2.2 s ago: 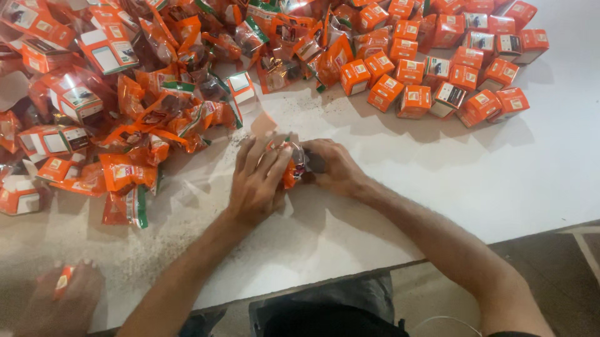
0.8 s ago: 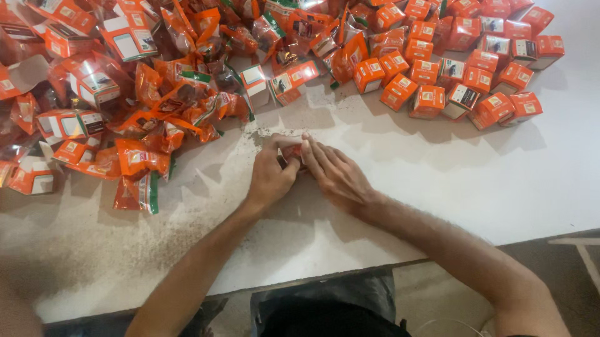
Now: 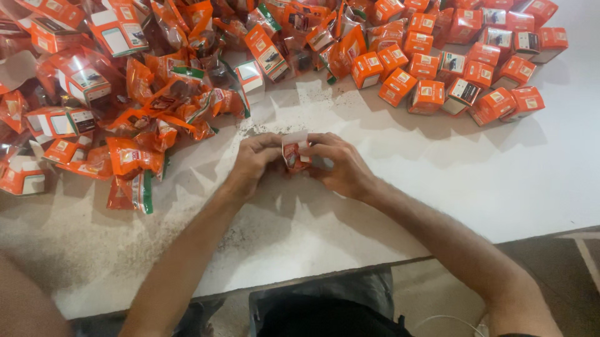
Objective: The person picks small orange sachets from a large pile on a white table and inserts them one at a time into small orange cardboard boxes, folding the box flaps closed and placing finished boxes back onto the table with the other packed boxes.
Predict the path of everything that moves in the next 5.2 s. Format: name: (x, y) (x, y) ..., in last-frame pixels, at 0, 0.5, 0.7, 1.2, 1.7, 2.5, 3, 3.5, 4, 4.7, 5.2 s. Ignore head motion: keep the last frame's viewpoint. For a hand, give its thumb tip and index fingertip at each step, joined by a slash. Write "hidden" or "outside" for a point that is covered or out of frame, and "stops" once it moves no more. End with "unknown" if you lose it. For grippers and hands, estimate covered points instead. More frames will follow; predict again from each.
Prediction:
small orange box: (295, 154) (304, 156) (305, 153) (305, 155) (364, 90) stops
small orange box: (250, 81) (250, 81) (250, 81) (250, 81) (287, 102) (305, 152) (307, 149) (297, 146) (297, 148) (305, 150) (330, 116)
orange plastic sachet: (230, 102) (230, 102) (230, 102) (230, 102) (223, 97) (252, 127) (302, 153) (298, 146) hidden hidden hidden
left hand: (280, 150)/(291, 150) (295, 168)/(298, 148) (299, 165)/(299, 151) (301, 176)/(300, 160) (264, 111)/(266, 99) (259, 139)/(250, 125) (307, 159)/(301, 141) (305, 147)/(300, 138) (290, 139)/(289, 138) (299, 156)/(298, 147) (295, 160)/(290, 137)
right hand: (308, 173)/(301, 152) (310, 170)/(317, 144) (312, 169)/(323, 142) (309, 172)/(304, 132) (305, 157)/(320, 105) (306, 171)/(304, 146) (307, 171)/(303, 140) (310, 168)/(316, 129) (308, 167)/(300, 142) (311, 166)/(318, 138) (322, 127)/(325, 96)

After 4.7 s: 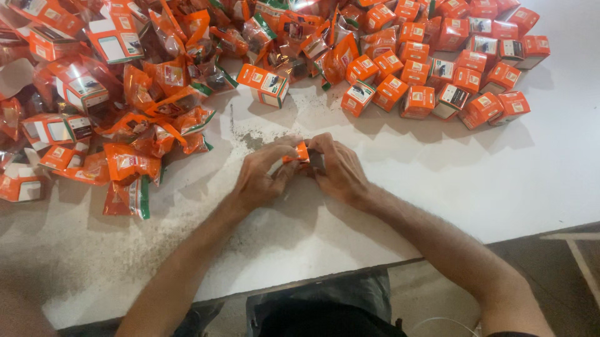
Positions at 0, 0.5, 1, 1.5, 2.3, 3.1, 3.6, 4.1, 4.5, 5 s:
small orange box: (302, 155) (326, 121) (396, 88) stops
small orange box: (262, 84) (262, 84) (281, 84) (322, 142) (314, 149) (302, 148) (294, 146) (303, 151) (306, 151) (350, 85)
orange plastic sachet: (338, 59) (338, 59) (338, 59) (346, 40) (297, 153) (295, 146) (294, 147) hidden hidden hidden
left hand: (296, 162)/(295, 152) (292, 165)/(287, 142) (276, 97)/(282, 69) (346, 78)/(352, 41) (289, 155)/(283, 161) (295, 141)/(277, 120) (277, 145)/(291, 137) (290, 153)/(299, 140) (298, 161)/(296, 152) (224, 77)/(206, 58)
right hand: (307, 171)/(314, 144) (318, 133)/(321, 102) (332, 119)/(351, 69) (309, 148)/(317, 112) (305, 163)/(306, 145) (305, 164)/(306, 137) (303, 165)/(299, 140) (307, 168)/(307, 140) (308, 167)/(313, 140) (324, 130)/(351, 83)

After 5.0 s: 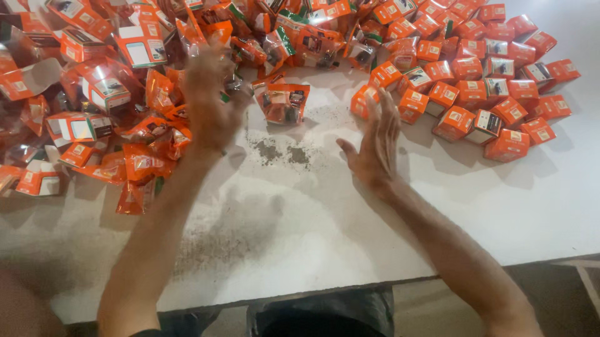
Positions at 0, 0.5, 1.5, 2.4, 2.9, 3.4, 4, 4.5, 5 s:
small orange box: (366, 101) (381, 85) stops
small orange box: (142, 45) (326, 128) (325, 159) (317, 161) (308, 160) (315, 164) (326, 147) (363, 99) (363, 99)
small orange box: hidden (156, 21) (156, 21) (156, 21) (156, 21) (156, 21) (156, 21) (249, 87) (322, 139)
left hand: (243, 86)/(227, 68) (317, 151)/(326, 127) (302, 170)/(301, 166) (314, 151)/(310, 140) (296, 151)/(306, 149) (312, 176)/(316, 156) (307, 161)/(313, 142) (180, 26)/outside (301, 114)/(279, 98)
right hand: (337, 143)/(367, 99) (324, 159)/(327, 119) (317, 174)/(316, 150) (316, 178)/(322, 142) (317, 176)/(313, 152) (323, 172)/(333, 149) (325, 157)/(335, 119) (324, 147)/(345, 102) (315, 162)/(327, 121)

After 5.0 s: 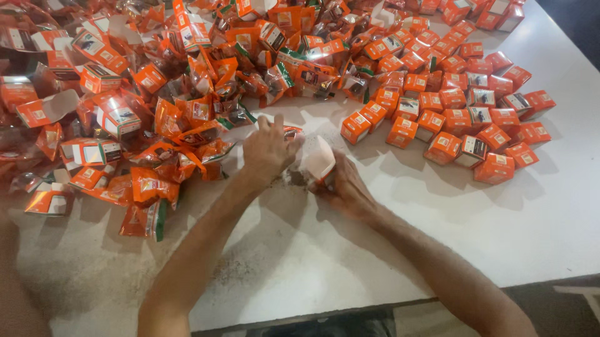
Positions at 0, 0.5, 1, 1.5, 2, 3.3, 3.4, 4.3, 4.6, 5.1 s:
small orange box: (320, 164) (309, 177) (312, 183) (305, 184) (301, 182) (322, 118) stops
small orange box: (193, 32) (193, 32) (193, 32) (193, 32) (193, 32) (193, 32) (186, 22) (278, 181) (291, 200) (304, 186)
orange plastic sachet: (289, 137) (280, 172) (308, 182) (303, 185) hidden hidden hidden hidden hidden hidden
orange plastic sachet: hidden hidden hidden hidden hidden hidden hidden hidden (233, 156) (263, 165)
left hand: (300, 141)/(280, 127) (290, 173)/(284, 165) (310, 189)/(309, 178) (299, 177)/(303, 171) (299, 176)/(301, 169) (221, 48)/(187, 8) (215, 41)/(190, 3) (252, 167)/(241, 138) (284, 169)/(277, 158) (265, 180)/(271, 156)
right hand: (314, 185)/(324, 148) (312, 199)/(314, 172) (310, 203)/(312, 177) (309, 201)/(314, 171) (306, 198)/(305, 178) (311, 182)/(318, 141) (312, 182)/(317, 141) (312, 202)/(301, 168) (291, 230)/(290, 171) (296, 203)/(301, 168)

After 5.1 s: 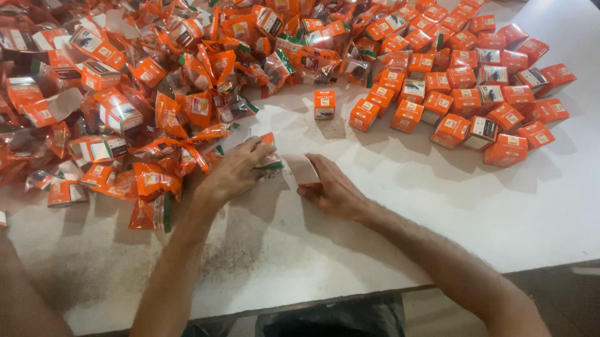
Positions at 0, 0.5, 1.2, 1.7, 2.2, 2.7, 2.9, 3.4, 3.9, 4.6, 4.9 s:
small orange box: (324, 104) (324, 104) (324, 104) (324, 104) (324, 104) (324, 104) (324, 104) (324, 104) (324, 104) (370, 80) hidden
orange plastic sachet: (267, 154) (312, 173) (309, 170) (310, 170) (305, 168) (303, 168) hidden hidden hidden hidden hidden
left hand: (269, 169)/(274, 145) (303, 184)/(303, 172) (317, 183)/(306, 156) (308, 167)/(306, 160) (302, 160)/(302, 152) (290, 162)/(297, 160) (303, 162)/(301, 161) (305, 179)/(308, 163) (303, 188)/(302, 174) (286, 168)/(277, 149) (223, 111)/(198, 84)
right hand: (301, 192)/(305, 156) (311, 191)/(303, 165) (311, 188)/(305, 156) (312, 191)/(312, 158) (312, 185)/(316, 151) (308, 186)/(306, 160) (307, 184)/(312, 170) (321, 180)/(324, 158) (316, 191)/(308, 153) (363, 90)/(384, 60) (339, 135)/(345, 100)

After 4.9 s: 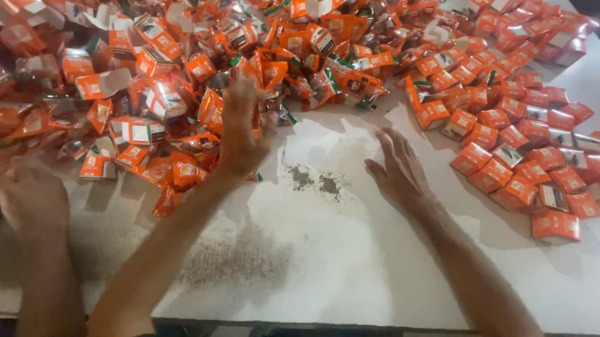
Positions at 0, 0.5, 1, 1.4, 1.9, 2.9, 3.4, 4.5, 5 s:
small orange box: (101, 84) (133, 66) (208, 131) (208, 131) (208, 131) (208, 131) (283, 114) (340, 112) (340, 112)
small orange box: (155, 64) (169, 50) (310, 54) stops
left hand: (267, 118)/(251, 89) (175, 79)/(155, 65) (303, 97)/(307, 86) (157, 28)/(103, 7) (189, 53)/(180, 29) (161, 106)/(140, 81) (280, 117)/(272, 79) (273, 104)/(266, 73) (225, 80)/(188, 45)
right hand: (373, 161)/(386, 129) (367, 153)/(373, 124) stops

